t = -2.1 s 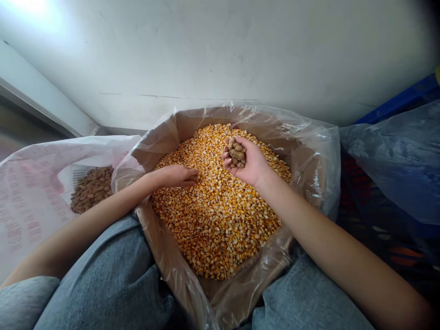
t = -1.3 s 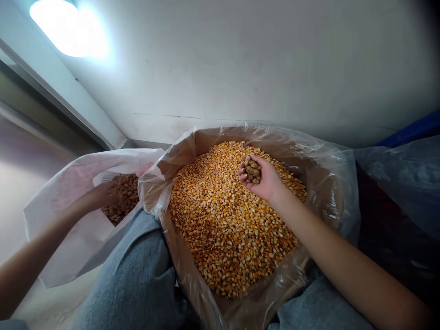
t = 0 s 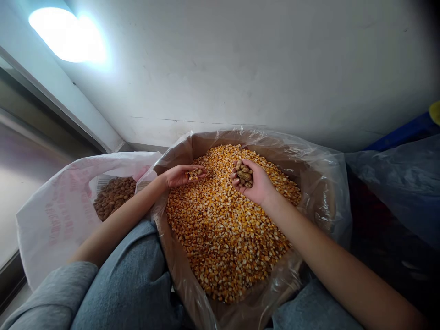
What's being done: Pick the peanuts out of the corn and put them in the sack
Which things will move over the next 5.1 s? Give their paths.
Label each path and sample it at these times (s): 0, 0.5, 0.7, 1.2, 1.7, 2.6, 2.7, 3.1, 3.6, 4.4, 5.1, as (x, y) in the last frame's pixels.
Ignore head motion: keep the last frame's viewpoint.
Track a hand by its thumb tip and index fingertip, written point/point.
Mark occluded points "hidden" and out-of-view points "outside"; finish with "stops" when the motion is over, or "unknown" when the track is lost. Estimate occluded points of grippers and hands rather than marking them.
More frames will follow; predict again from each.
left hand: (196, 169)/(204, 168) (200, 183)/(204, 179) (199, 186)/(201, 185) (215, 197)/(209, 195) (194, 160)/(191, 169) (206, 202)/(207, 199) (211, 199)/(214, 196) (189, 180)/(190, 181) (197, 185)/(204, 182) (199, 197)/(200, 196) (200, 187)/(201, 188)

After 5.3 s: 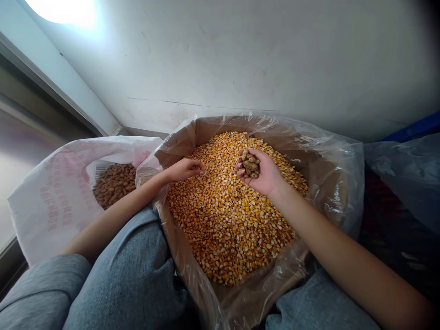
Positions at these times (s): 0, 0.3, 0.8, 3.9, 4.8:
left hand: (204, 173)/(203, 174) (185, 152)/(187, 151) (109, 179)/(108, 173) (215, 225)/(233, 227) (174, 211)/(191, 196)
right hand: (248, 151)/(243, 151) (247, 152)/(242, 152) (247, 154)/(242, 154) (314, 252)/(304, 269) (385, 291)/(355, 260)

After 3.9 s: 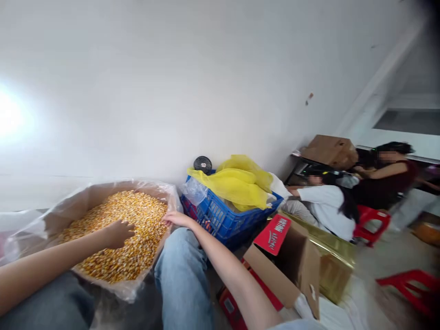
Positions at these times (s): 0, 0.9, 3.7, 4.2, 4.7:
white plastic sack of nuts: (10, 231) (10, 231) outside (17, 229) (17, 229)
left hand: (122, 245)/(134, 239) (94, 232)/(104, 223) outside unknown
right hand: (163, 220)/(162, 227) (177, 218)/(173, 217) unknown

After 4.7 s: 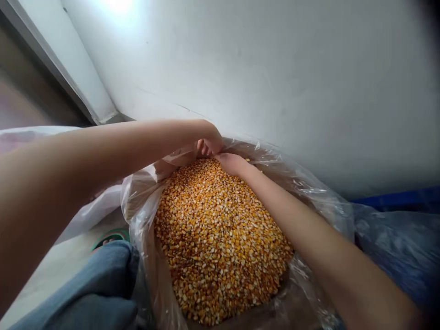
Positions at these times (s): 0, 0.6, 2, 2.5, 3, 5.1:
left hand: (215, 155)/(218, 157) (236, 139)/(237, 144) (214, 179)/(214, 173) (214, 183)/(212, 175) unknown
right hand: (220, 164)/(211, 159) (216, 176)/(213, 177) (242, 192)/(239, 191) unknown

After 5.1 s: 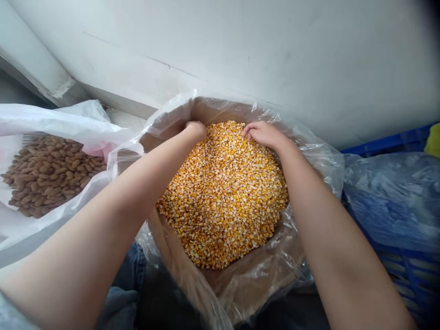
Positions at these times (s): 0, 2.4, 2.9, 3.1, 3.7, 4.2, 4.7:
left hand: (204, 140)/(202, 135) (206, 137)/(202, 133) (222, 141)/(224, 141) (199, 138)/(205, 129) (204, 152)/(207, 150) (210, 159)/(212, 160) (202, 158)/(203, 160)
right hand: (253, 135)/(243, 138) (233, 155)/(229, 154) (238, 133)/(232, 137) (231, 138)/(223, 138) (206, 152)/(200, 148) (243, 158)/(234, 157) (234, 164)/(230, 162)

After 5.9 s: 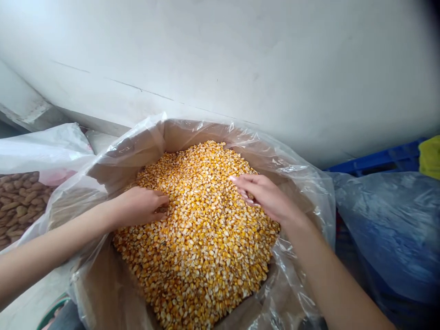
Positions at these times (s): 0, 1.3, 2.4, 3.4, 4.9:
handful of brown peanuts: hidden hidden (358, 228) hidden (269, 204)
left hand: (167, 213)/(164, 209) (165, 192)/(168, 200) (219, 289)/(208, 290) unknown

